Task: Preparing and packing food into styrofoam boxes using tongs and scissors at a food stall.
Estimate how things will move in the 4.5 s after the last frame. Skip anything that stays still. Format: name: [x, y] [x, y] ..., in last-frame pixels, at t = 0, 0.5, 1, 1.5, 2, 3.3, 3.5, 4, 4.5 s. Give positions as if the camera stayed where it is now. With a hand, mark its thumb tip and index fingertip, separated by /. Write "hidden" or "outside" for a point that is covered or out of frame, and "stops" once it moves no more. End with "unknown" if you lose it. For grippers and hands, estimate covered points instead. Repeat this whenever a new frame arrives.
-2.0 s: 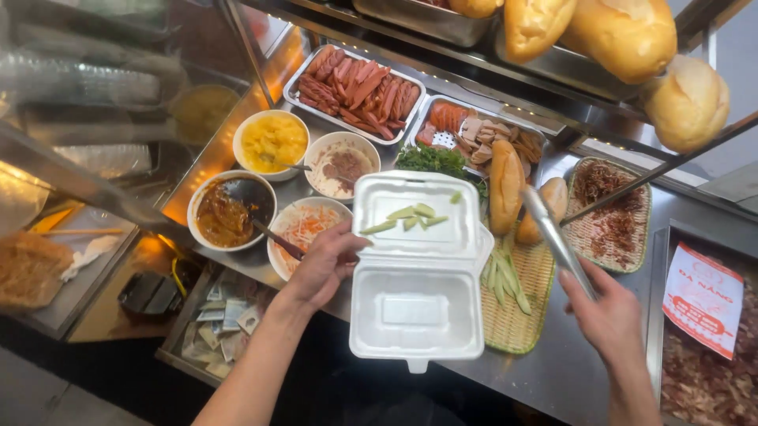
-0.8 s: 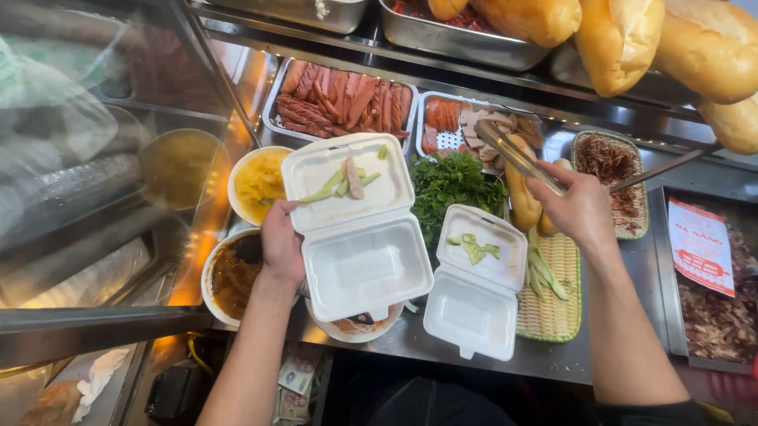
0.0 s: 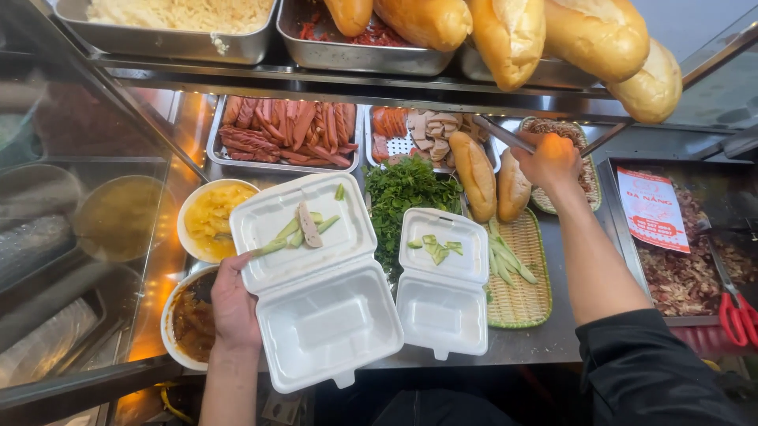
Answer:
white styrofoam clamshell box: [315, 276] [366, 270] [554, 315] [603, 301] [602, 286] stops
white styrofoam clamshell box: [443, 280] [443, 280] [443, 280] [459, 281] [470, 283] [517, 296] stops
metal tongs: [509, 137] [497, 247] [628, 255] [637, 243] [654, 238] [369, 136] [370, 133] [357, 142] [343, 137]
brownish pork roll slice: hidden [435, 237] [480, 257] stops
left hand: [253, 244]/[277, 225] [319, 228]/[341, 220] [525, 256]/[517, 259] [445, 249]/[426, 239] [449, 264]/[432, 260] [306, 284]/[308, 274] [285, 282]/[290, 273] [283, 276]/[289, 268] [285, 201]/[289, 199]
right hand: [516, 148]/[521, 133] [525, 270]/[519, 245] [638, 284]/[625, 282] [644, 280]/[652, 265] [668, 275]/[672, 261] [372, 162]/[379, 141] [371, 164]/[377, 145] [355, 173]/[361, 152] [341, 163]/[352, 147]

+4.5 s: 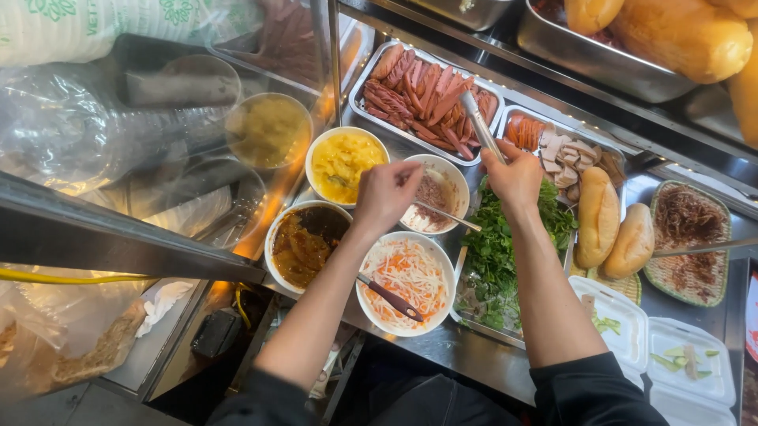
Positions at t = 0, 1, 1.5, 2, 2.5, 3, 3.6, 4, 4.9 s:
metal tongs: [483, 130] [467, 138] [466, 140] [476, 165] [523, 245] [498, 260] stops
bunch of red sausage strips: hidden [439, 102] [440, 104] [436, 101] [429, 95] [528, 177] [731, 378] [726, 366] [710, 370]
left hand: [424, 171]/[424, 170] [437, 116]/[431, 109] [440, 126]/[434, 114] [440, 104]/[423, 100] [428, 91]/[418, 88] [554, 185]/[543, 165] outside/[733, 369] [753, 381]/[730, 363] [735, 379]/[716, 365]
right hand: [482, 154]/[495, 143] [472, 160]/[482, 151] [472, 157]/[484, 153] [483, 187]/[497, 180] [524, 279]/[547, 259] [626, 349]/[637, 332] outside outside outside

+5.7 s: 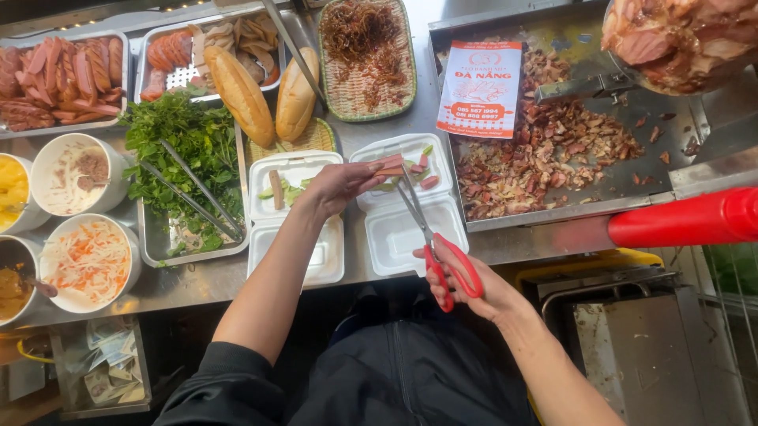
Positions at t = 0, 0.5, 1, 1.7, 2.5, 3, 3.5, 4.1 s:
white styrofoam clamshell box: [407, 204] [407, 204] [407, 204] [407, 204] [407, 204] [409, 201] [408, 182] [408, 182]
white styrofoam clamshell box: [296, 218] [296, 218] [296, 218] [296, 218] [296, 218] [312, 219] [325, 218] [32, 320]
metal tongs: [195, 192] [195, 192] [195, 192] [195, 192] [195, 192] [195, 192] [195, 192] [205, 178]
red-handled scissors: [434, 243] [426, 228] [382, 248] [250, 261] [496, 216] [538, 196] [538, 196] hidden
bunch of red sausage strips: [388, 167] [393, 175] [334, 179] [273, 199] hidden hidden hidden hidden
left hand: [378, 170]/[381, 166] [387, 174]/[389, 171] [335, 177]/[339, 172] [267, 203]/[275, 197] [228, 202]/[231, 220] [270, 220]/[265, 225] [277, 223]/[271, 217] outside
right hand: [432, 237]/[423, 262] [421, 226]/[418, 246] [383, 244]/[380, 273] [265, 251]/[280, 274] [494, 230]/[512, 226] [438, 201]/[447, 181] [363, 194]/[372, 163] [191, 235]/[201, 185]

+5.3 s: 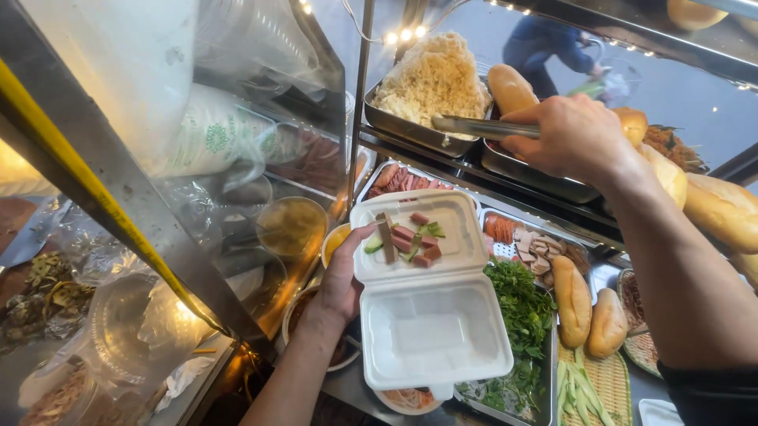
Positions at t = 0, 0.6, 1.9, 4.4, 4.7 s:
white styrofoam clamshell box: [661, 414] [661, 414] [661, 414] outside [547, 374]
white styrofoam clamshell box: [428, 282] [436, 270] [466, 344] [551, 378] [551, 378]
metal tongs: [488, 128] [538, 127] [553, 329] [697, 260] [529, 109]
pinch of pale meat floss: [441, 122] [453, 99] [448, 297] [535, 340] [535, 340]
left hand: [377, 225]/[400, 217] [391, 216]/[409, 210] [441, 304]/[436, 280] [628, 397]/[628, 409] [502, 334]/[500, 346]
right hand: [504, 138]/[495, 125] [563, 149]/[566, 125] [585, 369]/[573, 328] [751, 330]/[749, 278] [561, 138]/[558, 113]

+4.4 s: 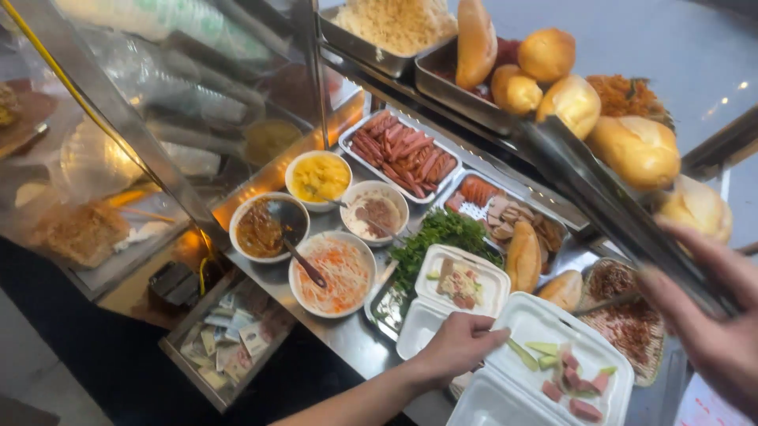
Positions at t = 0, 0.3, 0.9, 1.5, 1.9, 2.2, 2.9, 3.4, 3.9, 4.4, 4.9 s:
white styrofoam clamshell box: [542, 381] [322, 202] [181, 59] [229, 38] [258, 57] [263, 60] [265, 79] [263, 89] [262, 85] [289, 70] [320, 76]
metal tongs: [628, 213] [453, 16] [441, 25] [434, 28] [446, 25] [446, 34] [425, 194] [422, 223] [441, 225] [491, 51] [490, 55]
pinch of pale meat floss: hidden hidden hidden [465, 47] [464, 33] [460, 36] [423, 207] [418, 224] [448, 243] stops
left hand: [510, 329]/[509, 342] [384, 228]/[379, 238] [304, 131]/[348, 139] [321, 115]/[356, 118] [336, 116]/[361, 119] [336, 112]/[360, 113] [341, 137]/[358, 145] [340, 151]/[356, 153] [344, 164]/[358, 150] [360, 151]/[376, 146] [365, 153]/[376, 154]
right hand: [644, 278]/[663, 228] [463, 37]/[475, 19] [444, 40]/[458, 16] [438, 38]/[455, 20] [443, 46]/[467, 27] [446, 56]/[468, 37] [433, 220]/[448, 195] [425, 252]/[438, 231] [445, 256]/[467, 225] [489, 66]/[525, 55] [498, 58]/[516, 65]

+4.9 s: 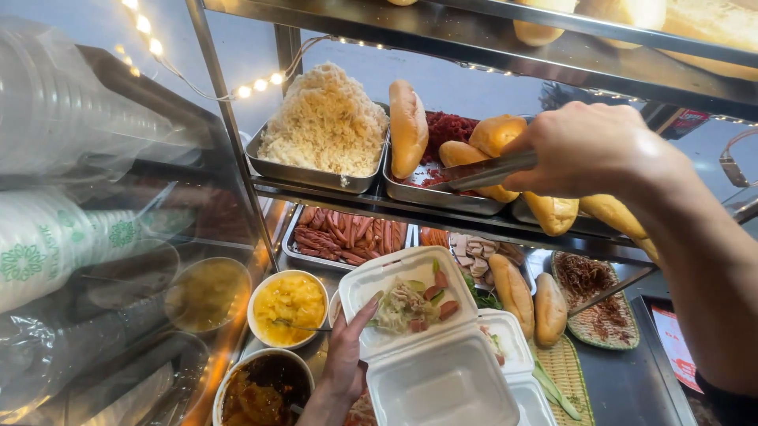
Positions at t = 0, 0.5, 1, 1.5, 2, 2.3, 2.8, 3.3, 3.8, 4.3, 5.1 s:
white styrofoam clamshell box: [424, 341] [424, 330] [413, 346] [544, 349] [691, 346] [683, 342] [714, 359] [702, 372] outside outside outside
white styrofoam clamshell box: [514, 373] [514, 373] [514, 373] [514, 373] [514, 373] [514, 373] [514, 373] [514, 373] [514, 373] [514, 373] outside
metal tongs: [486, 173] [544, 162] [548, 313] [628, 307] [617, 158] [628, 155] [666, 156] [695, 401] outside outside [702, 328]
pinch of red shredded jerky: [434, 180] [444, 151] [443, 290] [433, 304] stops
pinch of orange shredded meat: hidden hidden hidden hidden hidden [552, 134] [574, 120] [572, 334] [662, 385] [654, 408] hidden
left hand: [377, 301]/[369, 282] [376, 277]/[383, 261] [423, 309]/[412, 274] [431, 305]/[421, 279] [471, 295]/[452, 281] [469, 297]/[454, 286] [481, 300]/[471, 286] [521, 323]/[520, 310] [607, 358]/[593, 354] [609, 377]/[591, 386] [449, 359]/[437, 355]
right hand: [504, 180]/[511, 175] [569, 180]/[557, 151] [581, 338]/[561, 294] [664, 346]/[649, 287] [630, 176]/[637, 155] [644, 174]/[652, 153] [694, 181]/[690, 158] outside/[729, 402] outside outside [745, 367]/[725, 310]

